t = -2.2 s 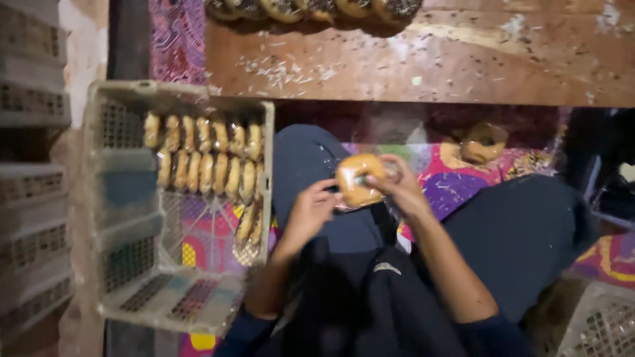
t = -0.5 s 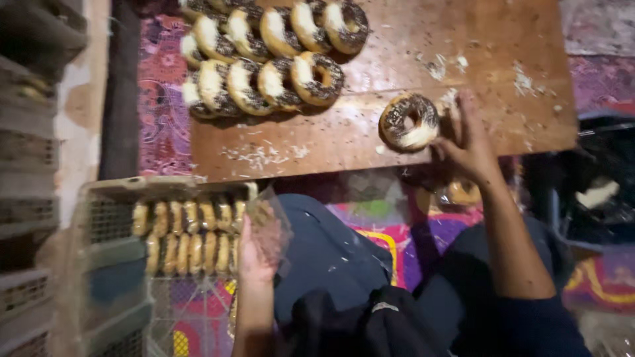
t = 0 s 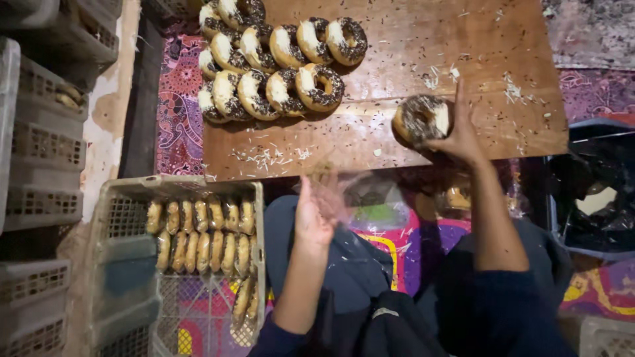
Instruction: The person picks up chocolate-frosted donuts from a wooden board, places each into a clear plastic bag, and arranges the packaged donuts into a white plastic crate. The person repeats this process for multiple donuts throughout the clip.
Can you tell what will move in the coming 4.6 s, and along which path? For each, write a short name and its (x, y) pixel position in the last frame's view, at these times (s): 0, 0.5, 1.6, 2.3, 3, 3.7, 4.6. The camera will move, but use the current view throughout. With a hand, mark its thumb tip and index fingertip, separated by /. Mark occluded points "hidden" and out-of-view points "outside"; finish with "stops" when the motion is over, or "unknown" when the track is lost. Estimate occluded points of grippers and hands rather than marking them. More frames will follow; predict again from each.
chocolate-frosted donut: (423, 121) (401, 202) (434, 297) (380, 290) (307, 253) (465, 193) (465, 193)
clear plastic bag: (327, 196) (360, 202) (437, 308) (382, 305) (307, 258) (463, 195) (463, 195)
left hand: (303, 174)/(326, 167) (357, 193)/(351, 177) (430, 291)/(433, 288) (351, 264)/(372, 256) (289, 276)/(289, 276) (364, 211)/(354, 196) (345, 210)/(338, 191)
right hand: (423, 149)/(472, 78) (393, 231)/(474, 174) (461, 302)/(450, 281) (403, 265)/(385, 249) (332, 248)/(335, 250) (470, 192)/(492, 176) (389, 205)/(387, 198)

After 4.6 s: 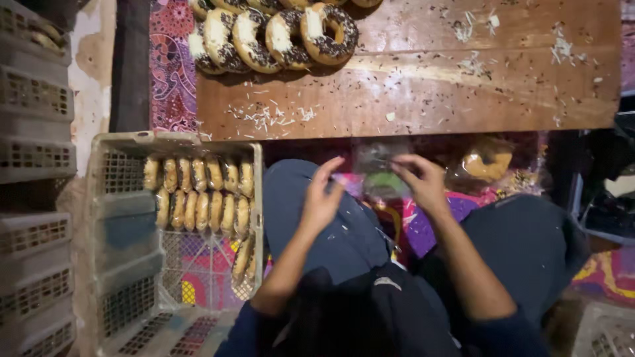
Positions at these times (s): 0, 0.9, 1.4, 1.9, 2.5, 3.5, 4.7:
chocolate-frosted donut: (329, 34) (329, 34) (322, 36) (391, 80) (378, 213) (416, 256) (326, 200)
clear plastic bag: (375, 174) (382, 192) (267, 174) (286, 164) (349, 177) (412, 260) (324, 211)
left hand: (348, 173)/(341, 152) (365, 209)/(355, 173) (234, 169)/(255, 155) (249, 162)/(274, 143) (328, 176)/(340, 157) (410, 242)/(408, 245) (302, 224)/(299, 222)
right hand: (396, 170)/(395, 162) (378, 231)/(377, 211) (309, 60)/(370, 7) (374, 122)/(447, 74) (375, 233)/(474, 184) (438, 261)/(425, 233) (345, 219)/(342, 212)

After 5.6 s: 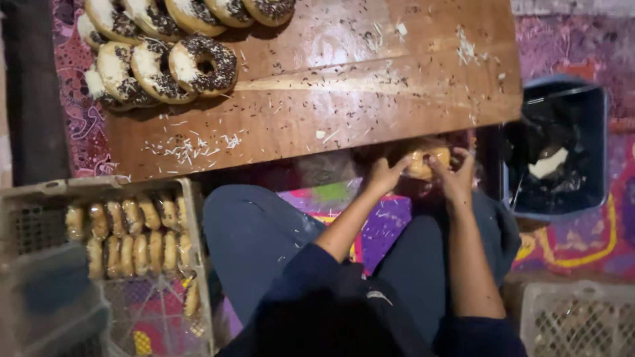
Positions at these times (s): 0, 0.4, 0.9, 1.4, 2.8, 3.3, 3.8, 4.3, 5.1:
donut in clear bag: (427, 167) (441, 178) (273, 314) hidden hidden hidden hidden hidden hidden
chocolate-frosted donut: (427, 164) (442, 174) (260, 307) hidden hidden hidden hidden hidden hidden
chocolate-frosted donut: (427, 160) (443, 169) (260, 286) hidden hidden hidden hidden hidden hidden
chocolate-frosted donut: (203, 66) (203, 66) (203, 66) (203, 66) (203, 66) (203, 66) (203, 66) (203, 66) (244, 104)
clear plastic bag: (427, 160) (443, 169) (260, 286) hidden hidden hidden hidden hidden hidden
clear plastic bag: hidden hidden hidden hidden (321, 183) (335, 217) (326, 213) (266, 196) (181, 189)
left hand: (408, 157)/(397, 152) (430, 165)/(424, 166) (271, 338)/(245, 278) (181, 287)/(135, 287) (311, 181)/(298, 158) (318, 197)/(327, 187) (319, 197)/(319, 190) (230, 182)/(268, 171) (145, 193)/(164, 168)
right hand: (433, 162)/(454, 151) (451, 173)/(445, 171) (341, 296)/(330, 245) (359, 280)/(350, 246) (323, 173)/(329, 165) (362, 195)/(356, 185) (331, 225)/(328, 207) (274, 270)/(250, 220) (246, 145)/(283, 76)

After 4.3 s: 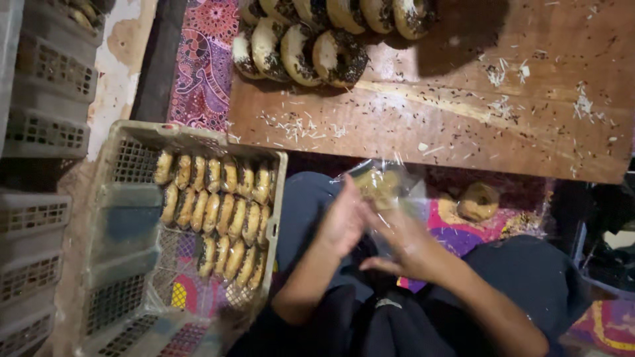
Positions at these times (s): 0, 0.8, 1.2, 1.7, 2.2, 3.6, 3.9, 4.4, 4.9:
chocolate-frosted donut: (339, 58) (368, 105) (408, 188) (434, 197) (417, 177) (390, 262) (325, 225) (316, 218) (453, 189)
clear plastic bag: (379, 193) (288, 166) (329, 157) (395, 178) (415, 173) (390, 267) (326, 228) (317, 221) (452, 189)
left hand: (345, 172)/(375, 171) (257, 162)/(277, 144) (306, 149)/(328, 134) (396, 188)/(389, 158) (419, 188)/(433, 186) (376, 233)/(385, 228) (310, 256)/(309, 253) (298, 238)/(297, 240) (386, 223)/(382, 201)
right hand: (373, 265)/(371, 211) (359, 143)/(423, 88) (402, 224)/(505, 162) (429, 245)/(564, 210) (442, 236)/(540, 204) (420, 237)/(397, 233) (350, 235)/(348, 229) (341, 221)/(343, 224) (462, 194)/(478, 188)

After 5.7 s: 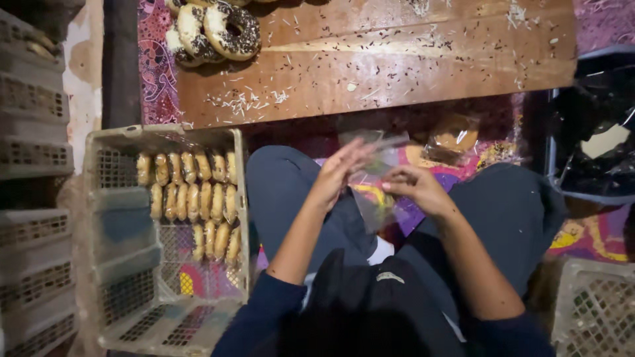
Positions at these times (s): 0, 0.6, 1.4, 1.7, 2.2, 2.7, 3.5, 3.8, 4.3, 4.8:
chocolate-frosted donut: (232, 31) (232, 31) (285, 71) (296, 66) (319, 150) (360, 149) (376, 266) (342, 244) (295, 212) (284, 209)
clear plastic bag: (375, 178) (344, 159) (179, 176) (229, 145) (289, 146) (353, 148) (372, 259) (340, 241) (295, 215) (286, 211)
left hand: (359, 151)/(360, 137) (327, 164)/(332, 148) (162, 170)/(171, 153) (204, 144)/(222, 126) (287, 142)/(288, 125) (355, 153)/(363, 145) (367, 238)/(371, 233) (370, 292)/(389, 283) (269, 199)/(278, 190) (270, 228)/(267, 225)
right hand: (387, 186)/(385, 177) (344, 200)/(347, 189) (308, 89)/(307, 20) (291, 95)/(328, 29) (313, 174)/(369, 99) (367, 196)/(415, 106) (401, 223)/(387, 207) (418, 234)/(391, 205) (316, 177)/(309, 180) (309, 204)/(314, 204)

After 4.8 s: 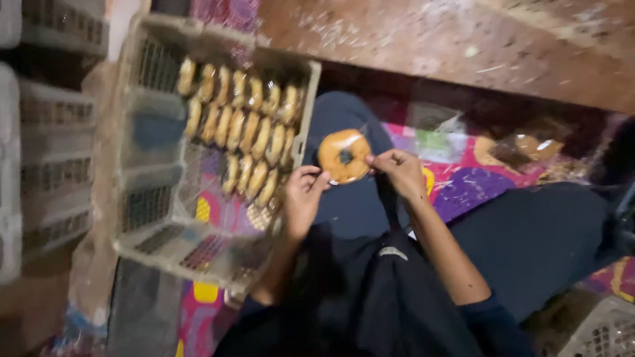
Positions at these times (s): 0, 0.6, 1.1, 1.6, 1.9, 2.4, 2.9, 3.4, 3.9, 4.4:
chocolate-frosted donut: (344, 157) (542, 131) (548, 128) stops
chocolate-frosted donut: outside outside outside outside outside outside outside outside (432, 28) (466, 123)
clear plastic bag: (345, 160) (540, 131) (545, 129) stops
clear plastic bag: hidden (435, 120) (422, 122) (478, 135) (487, 163) (481, 139) (324, 91) (266, 95) (327, 72) (431, 102)
left hand: (322, 173)/(317, 168) (420, 121)/(415, 100) (409, 114)/(415, 87) (459, 112)/(471, 105) (474, 124)/(485, 130) (461, 135)/(476, 132) (289, 77)/(316, 66) (224, 94)/(255, 75) (287, 57)/(320, 37) (451, 116)/(426, 89)
right hand: (370, 158)/(374, 160) (542, 120)/(577, 109) (423, 101)/(424, 88) (494, 139)/(482, 134) (488, 174)/(513, 143) (424, 175)/(436, 154) (360, 120)/(349, 116) (407, 29)/outside (430, 63)/outside (472, 165)/outside

